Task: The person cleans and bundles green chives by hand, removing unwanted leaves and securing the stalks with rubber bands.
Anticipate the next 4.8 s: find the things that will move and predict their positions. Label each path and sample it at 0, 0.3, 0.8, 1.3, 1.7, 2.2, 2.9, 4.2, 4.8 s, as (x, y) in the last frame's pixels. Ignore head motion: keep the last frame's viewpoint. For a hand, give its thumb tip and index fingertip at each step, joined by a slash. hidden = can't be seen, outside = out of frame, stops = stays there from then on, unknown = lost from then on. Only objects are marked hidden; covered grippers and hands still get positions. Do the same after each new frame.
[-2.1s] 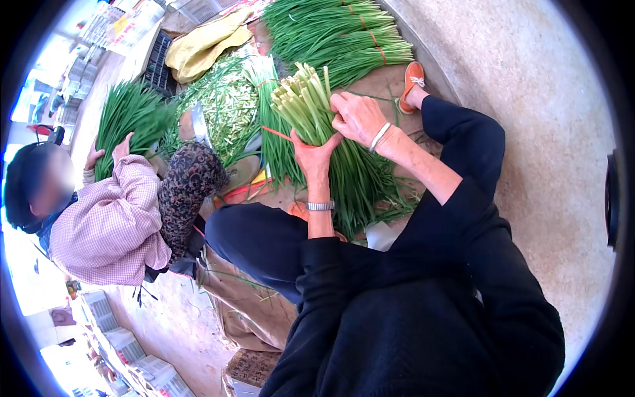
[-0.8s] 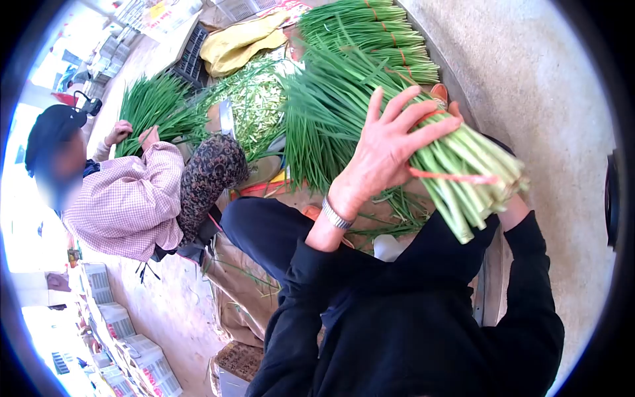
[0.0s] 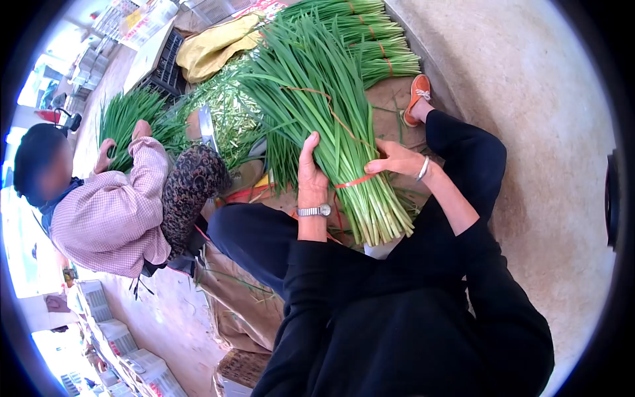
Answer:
banded bundle of green chives: (332, 134) (315, 130) (309, 140) (303, 143) (301, 148) (299, 134) (322, 117) (321, 118) (313, 130)
withered brown chive leaf: (328, 101) (321, 108) (333, 114) (329, 110) hidden hidden hidden hidden hidden
left hand: (316, 131)/(323, 122) (307, 141)/(306, 129) (289, 144)/(295, 134) (278, 151)/(289, 139) (273, 157)/(288, 142) (284, 153)/(292, 142) (305, 157)/(308, 142) (305, 161)/(311, 147) (293, 156)/(300, 147)
right hand: (367, 169)/(357, 146) (368, 141)/(368, 134) (364, 123)/(363, 125) (365, 101)/(359, 102) (412, 24)/(409, 30) (358, 139)/(361, 119) (350, 102)/(365, 84) (367, 24)/(368, 24) outside

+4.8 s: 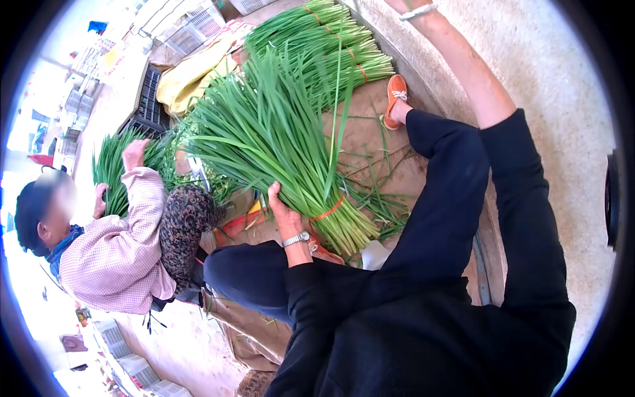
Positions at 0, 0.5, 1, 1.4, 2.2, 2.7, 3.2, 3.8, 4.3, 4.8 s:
banded bundle of green chives: (290, 154) (279, 166) (284, 165) (287, 160) (299, 157) (287, 154) (279, 159) (285, 158) (295, 159) (283, 165)
left hand: (275, 183)/(280, 172) (266, 186)/(271, 175) (267, 184)/(273, 171) (272, 185)/(278, 173) (287, 191)/(288, 175) (273, 196)/(278, 182) (275, 190)/(280, 172) (287, 176)/(274, 165) (285, 183)/(282, 169) (284, 181)/(280, 170)
right hand: outside outside (336, 131)/(332, 131) (323, 88)/(322, 87) outside (402, 161)/(402, 159) (301, 162)/(301, 133) (299, 169)/(311, 138) (317, 152)/(328, 131) (302, 180)/(307, 173)

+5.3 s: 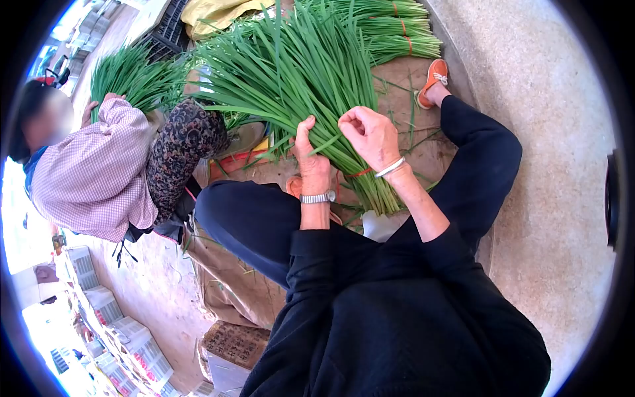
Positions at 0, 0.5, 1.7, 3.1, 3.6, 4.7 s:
banded bundle of green chives: (316, 99) (316, 101) (309, 101) (333, 97) stops
left hand: (310, 119)/(308, 110) (308, 119)/(303, 110) (296, 120)/(298, 111) (287, 120)/(297, 107) (294, 121)/(301, 108) (292, 123)/(305, 111)
right hand: (344, 124)/(347, 119) (347, 144)/(349, 139) (377, 147)/(376, 146) (379, 88)/(390, 70) (416, 79)/(440, 63) (356, 104)/(350, 106)

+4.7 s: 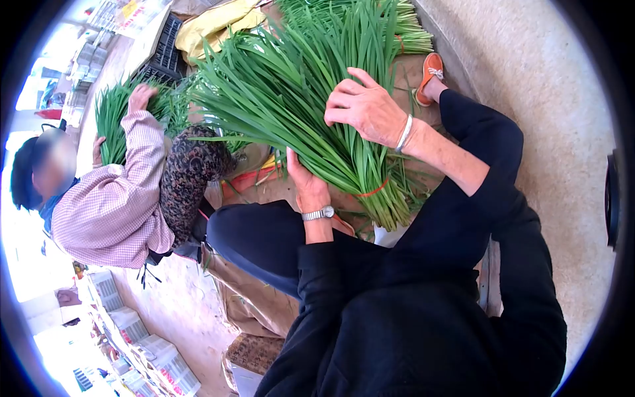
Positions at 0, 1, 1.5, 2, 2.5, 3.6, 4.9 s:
banded bundle of green chives: (322, 114) (327, 120) (336, 114) (333, 121) (324, 123) (324, 113) (294, 121)
left hand: (287, 142)/(298, 129) (302, 132)/(313, 120) (339, 127)/(324, 124) (334, 137)/(326, 133) (335, 139)/(325, 136) (332, 134)/(327, 131) (301, 135)/(295, 133)
right hand: (343, 117)/(337, 120) (348, 129)/(369, 102) (353, 125)/(375, 96) (351, 120)/(372, 100) (339, 123)/(338, 120) (344, 114)/(347, 112) (383, 101)/(381, 101)

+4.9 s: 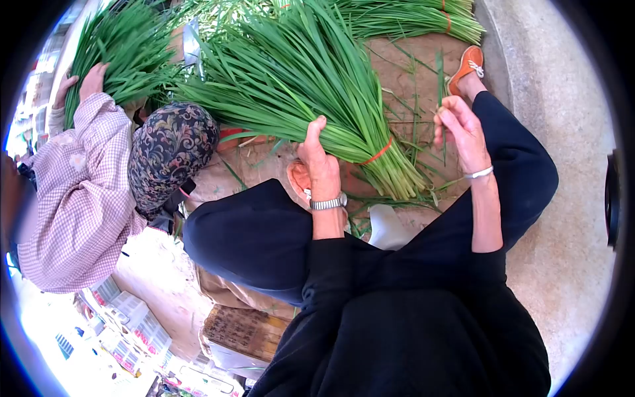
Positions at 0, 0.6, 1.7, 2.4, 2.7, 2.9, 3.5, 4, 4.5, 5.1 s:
banded bundle of green chives: (313, 94) (315, 90) (324, 96) (325, 86) (330, 85) (336, 83) (332, 83) (333, 82) (332, 82) (325, 87)
left hand: (321, 118)/(310, 110) (337, 120)/(328, 111) (326, 119)/(317, 109) (342, 126)/(332, 111) (344, 125)/(337, 110) unknown
right hand: (440, 113)/(437, 109) (351, 109)/(355, 104) (439, 124)/(433, 117) (359, 110)/(350, 97) (370, 104)/(362, 93) (374, 104)/(368, 91) (360, 105)/(367, 105) (360, 104)/(367, 104) (366, 105)/(369, 107) (386, 121)/(382, 129)

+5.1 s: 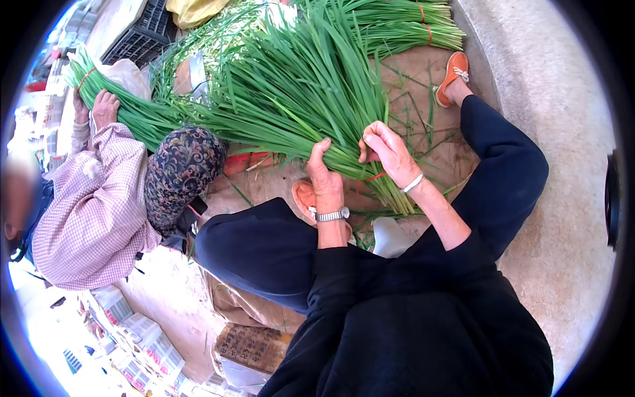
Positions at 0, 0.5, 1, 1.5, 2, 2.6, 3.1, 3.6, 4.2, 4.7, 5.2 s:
banded bundle of green chives: (316, 109) (319, 106) (324, 111) (329, 110) (343, 112) (352, 114) (360, 115) (367, 111) (361, 110) (372, 119) (374, 125)
left hand: (327, 140)/(322, 128) (321, 143)/(312, 129) (331, 150)/(325, 133) (341, 155)/(338, 142) (344, 159)/(338, 142) (347, 168)/(343, 151) (346, 179)/(342, 159) (348, 179)/(343, 158) (351, 176)/(344, 153) (363, 180)/(356, 158) (365, 181)/(359, 160)
right hand: (369, 133)/(368, 141) (469, 138)/(465, 141) (395, 137)/(392, 134) (330, 117)/(326, 95) (391, 56)/(387, 56) (426, 71)/(422, 68) (540, 51)/(524, 35) (493, 64)/(484, 52) (498, 31)/(493, 35) (463, 44)/(462, 36) (417, 92)/(422, 83)

